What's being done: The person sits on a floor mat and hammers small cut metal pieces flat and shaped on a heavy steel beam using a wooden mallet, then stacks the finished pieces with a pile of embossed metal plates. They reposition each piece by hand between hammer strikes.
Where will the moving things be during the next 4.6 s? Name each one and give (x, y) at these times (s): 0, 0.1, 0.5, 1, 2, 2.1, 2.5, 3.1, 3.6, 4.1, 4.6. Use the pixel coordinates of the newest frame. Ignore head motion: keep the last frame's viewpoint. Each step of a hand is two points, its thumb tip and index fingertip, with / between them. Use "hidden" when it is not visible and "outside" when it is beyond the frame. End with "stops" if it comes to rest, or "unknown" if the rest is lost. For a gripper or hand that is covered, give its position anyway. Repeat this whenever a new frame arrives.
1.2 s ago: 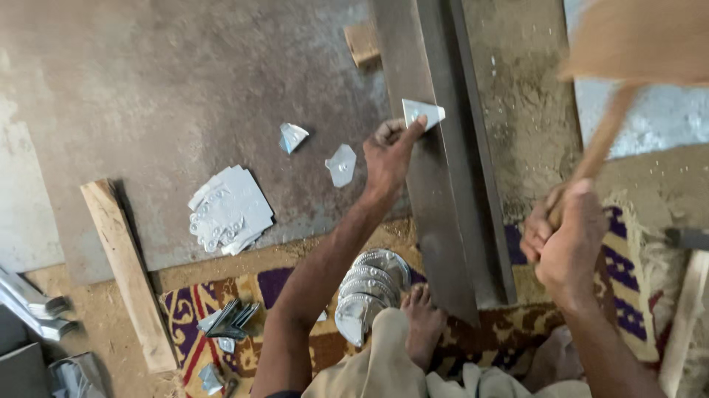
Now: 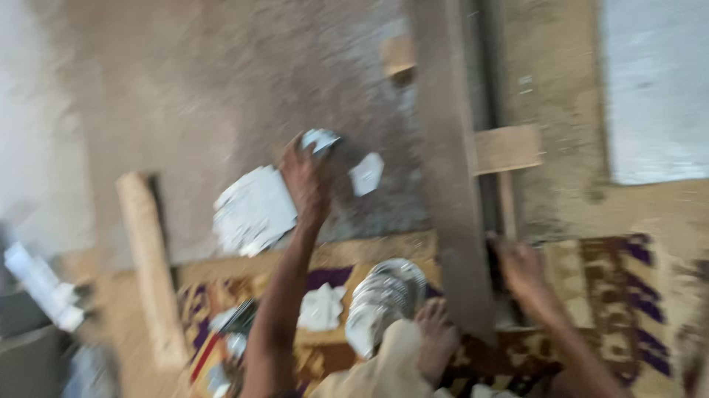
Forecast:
wooden mallet with rectangular head: (504, 160) (495, 163) (500, 161) (496, 159) (531, 139) (539, 135) (639, 98) (706, 97) outside (544, 135) (657, 112)
flat octagonal metal piece: (367, 174) (367, 174) (368, 172) (375, 178) (451, 135) (455, 136) stops
left hand: (327, 163)/(320, 148) (343, 179)/(337, 170) (378, 173)/(349, 164) (377, 169)/(358, 162) (447, 129)/(442, 130) (448, 130)/(444, 131) (453, 130)/(446, 130) stops
right hand: (495, 242)/(503, 264) (488, 242)/(490, 257) (488, 233)/(499, 249) (488, 233)/(495, 244) (517, 223)/(516, 237) (521, 223)/(520, 237) (597, 234)/(559, 247) (629, 243)/(590, 248) (604, 225)/(565, 237) (559, 227)/(543, 241) (577, 207)/(546, 225)

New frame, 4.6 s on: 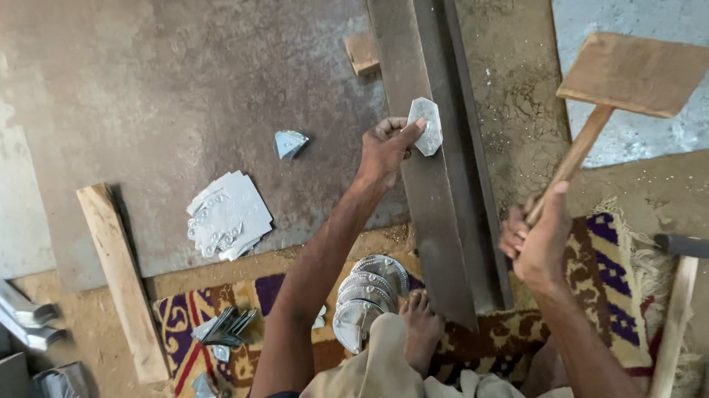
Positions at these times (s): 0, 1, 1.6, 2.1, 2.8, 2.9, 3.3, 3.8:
wooden mallet with rectangular head: (618, 91) (506, 110) (484, 121) (619, 99) (478, 147) (477, 147) (469, 150) (542, 245)
flat octagonal metal piece: (425, 126) (423, 125) (424, 126) (425, 133) (417, 159) (421, 161) (430, 173) (496, 265)
left hand: (421, 121)/(414, 124) (415, 124)/(413, 132) (423, 124)/(413, 126) (422, 129)/(413, 131) (405, 159)/(411, 159) (410, 159)/(415, 157) (426, 176)/(424, 166) (482, 266)/(481, 257)
right hand: (547, 192)/(519, 212) (521, 221)/(521, 232) (545, 187)/(515, 222) (543, 191)/(517, 214) (469, 222)/(473, 237) (467, 223)/(474, 234) (460, 228)/(466, 227) (511, 290)/(506, 298)

